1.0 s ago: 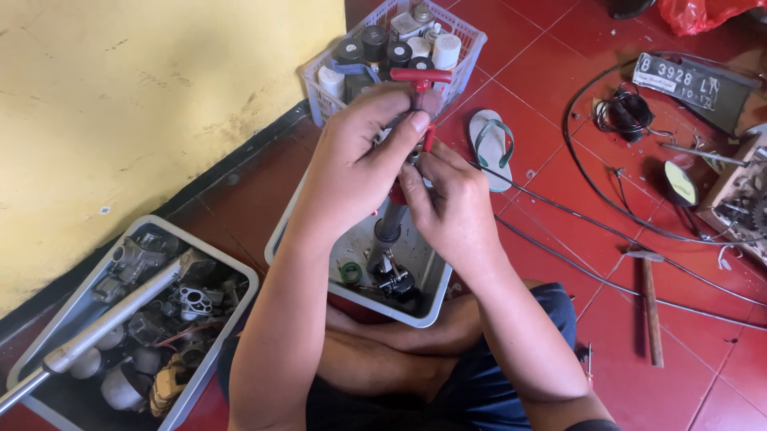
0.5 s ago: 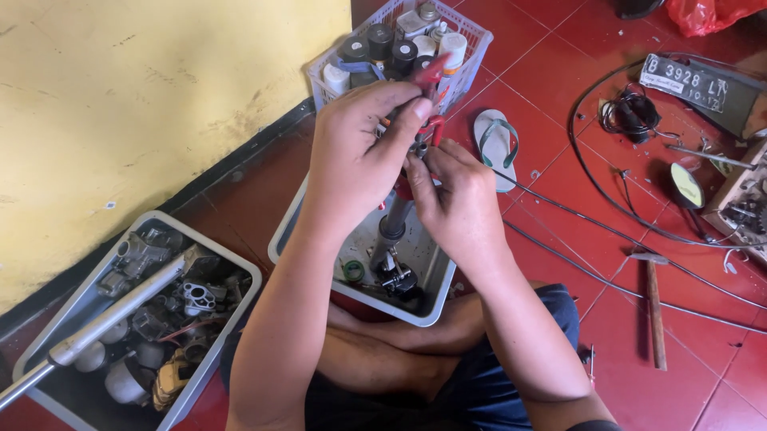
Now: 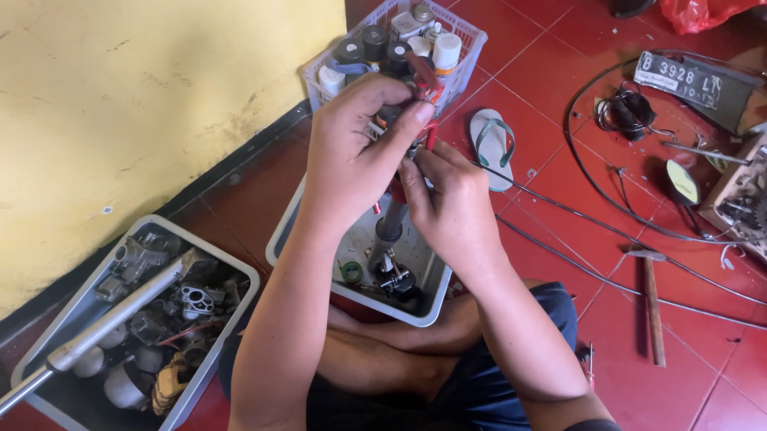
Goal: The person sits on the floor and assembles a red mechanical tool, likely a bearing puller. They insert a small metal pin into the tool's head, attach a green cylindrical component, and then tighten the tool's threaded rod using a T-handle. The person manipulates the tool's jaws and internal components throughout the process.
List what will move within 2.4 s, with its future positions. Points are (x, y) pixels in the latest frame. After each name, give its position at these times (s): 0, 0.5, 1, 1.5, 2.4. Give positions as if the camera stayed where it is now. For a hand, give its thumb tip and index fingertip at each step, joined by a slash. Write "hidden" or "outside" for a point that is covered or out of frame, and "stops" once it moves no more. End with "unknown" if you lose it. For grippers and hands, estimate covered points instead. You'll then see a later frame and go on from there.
left hand: (425, 108)/(418, 108) (424, 111)/(427, 107) (425, 112)/(438, 111) (420, 113)/(432, 109) (421, 115)/(435, 102)
right hand: (407, 167)/(412, 175) (409, 163)/(414, 176) (409, 160)/(416, 176) (407, 160)/(411, 158) (410, 170)/(407, 158)

